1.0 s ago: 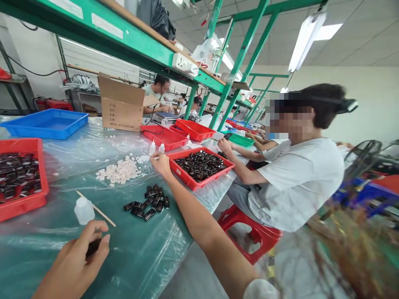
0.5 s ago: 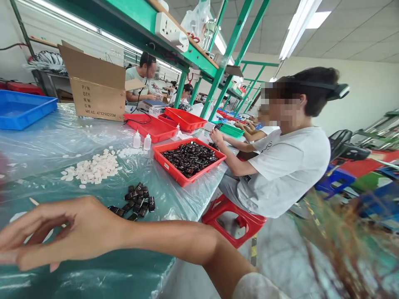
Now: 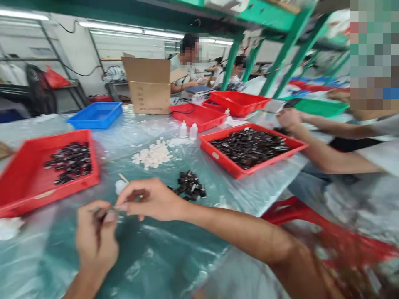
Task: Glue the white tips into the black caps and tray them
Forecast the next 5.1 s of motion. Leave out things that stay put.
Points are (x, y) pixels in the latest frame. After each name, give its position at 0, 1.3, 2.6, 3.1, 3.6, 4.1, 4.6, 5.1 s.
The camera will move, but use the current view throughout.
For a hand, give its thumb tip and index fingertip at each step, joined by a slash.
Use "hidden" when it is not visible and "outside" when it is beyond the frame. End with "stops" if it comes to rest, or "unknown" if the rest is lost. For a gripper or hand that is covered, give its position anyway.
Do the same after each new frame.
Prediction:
translucent glue squeeze bottle: (120, 188) (120, 188) (120, 188) (120, 188) (120, 188) (120, 188) (122, 197) (115, 200)
black plastic cap: hidden hidden hidden hidden hidden (91, 206) (87, 195) (80, 213)
right hand: (107, 228)/(116, 213) (123, 215)/(112, 223) (168, 143)/(170, 142) (196, 124)/(192, 121) (195, 127)/(197, 129) (82, 208)/(94, 203) (124, 206)/(126, 195) (120, 206)/(113, 198)

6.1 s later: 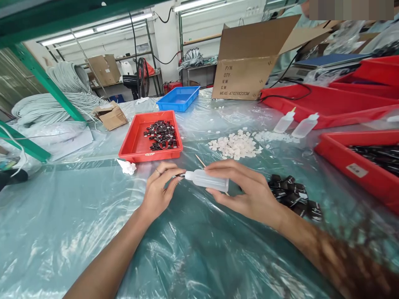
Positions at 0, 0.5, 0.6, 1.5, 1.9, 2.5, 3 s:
translucent glue squeeze bottle: (208, 180) (210, 181) (211, 181) (219, 166) (213, 175) (210, 181) (212, 182)
left hand: (180, 176)/(188, 172) (179, 177)/(188, 174) (180, 177)/(188, 174) (176, 175)/(186, 173) (183, 180)/(182, 177) (182, 180)/(183, 181) (181, 180)/(185, 181)
right hand: (211, 186)/(204, 176) (214, 186)/(206, 178) (214, 187)/(206, 181) (218, 168)/(216, 161) (213, 180)/(209, 170) (212, 186)/(207, 177) (213, 186)/(208, 178)

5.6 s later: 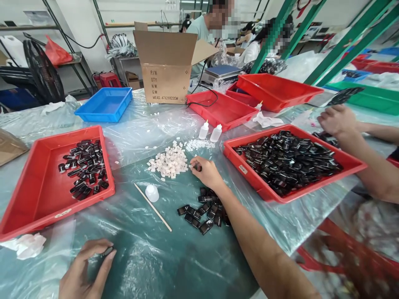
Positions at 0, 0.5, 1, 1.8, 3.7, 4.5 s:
black plastic cap: (107, 252) (116, 249) (128, 245) (135, 151) (123, 153) (135, 155)
right hand: (193, 169)/(190, 166) (194, 166)/(189, 167) (187, 160)/(185, 162) (159, 122)/(160, 132) (191, 128)/(192, 128) (170, 130)/(134, 115)

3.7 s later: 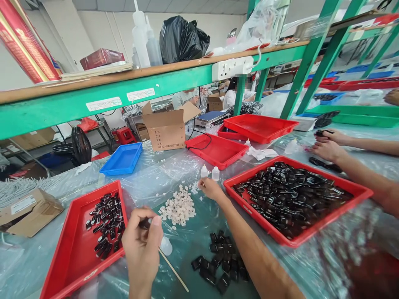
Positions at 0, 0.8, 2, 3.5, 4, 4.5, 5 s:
black plastic cap: (145, 223) (152, 223) (156, 222) (142, 210) (126, 218) (110, 225) hidden
small white tip: hidden (159, 217) (161, 213) (144, 204) hidden hidden hidden
left hand: (157, 213)/(153, 223) (161, 216)/(155, 216) (166, 218)/(162, 218) (147, 209)/(142, 204) (137, 211)/(132, 223) (115, 218)/(108, 225) (111, 218)/(101, 223)
right hand: (193, 178)/(195, 177) (168, 215)/(153, 221) unknown

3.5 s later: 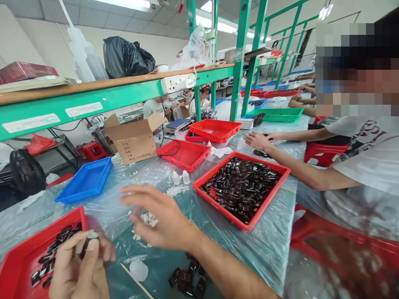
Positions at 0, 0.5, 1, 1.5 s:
black plastic cap: (88, 244) (66, 260) (43, 278) hidden
left hand: (95, 240)/(90, 235) (84, 246)/(76, 264) (51, 265)/(40, 278) (55, 265)/(37, 277)
right hand: (144, 205)/(129, 194) (160, 187)/(155, 183) (152, 193)/(151, 187) (157, 190)/(148, 186)

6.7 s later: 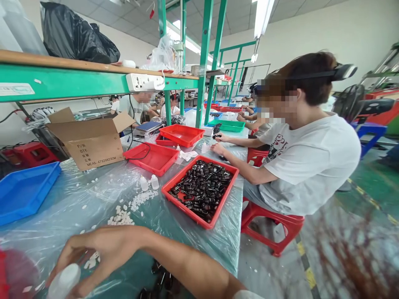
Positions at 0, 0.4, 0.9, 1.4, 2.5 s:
translucent glue squeeze bottle: (64, 282) (69, 248) (73, 267) (68, 283) outside
right hand: (81, 297)/(63, 267) (59, 292)/(61, 238) outside/(47, 267) outside/(63, 272) outside

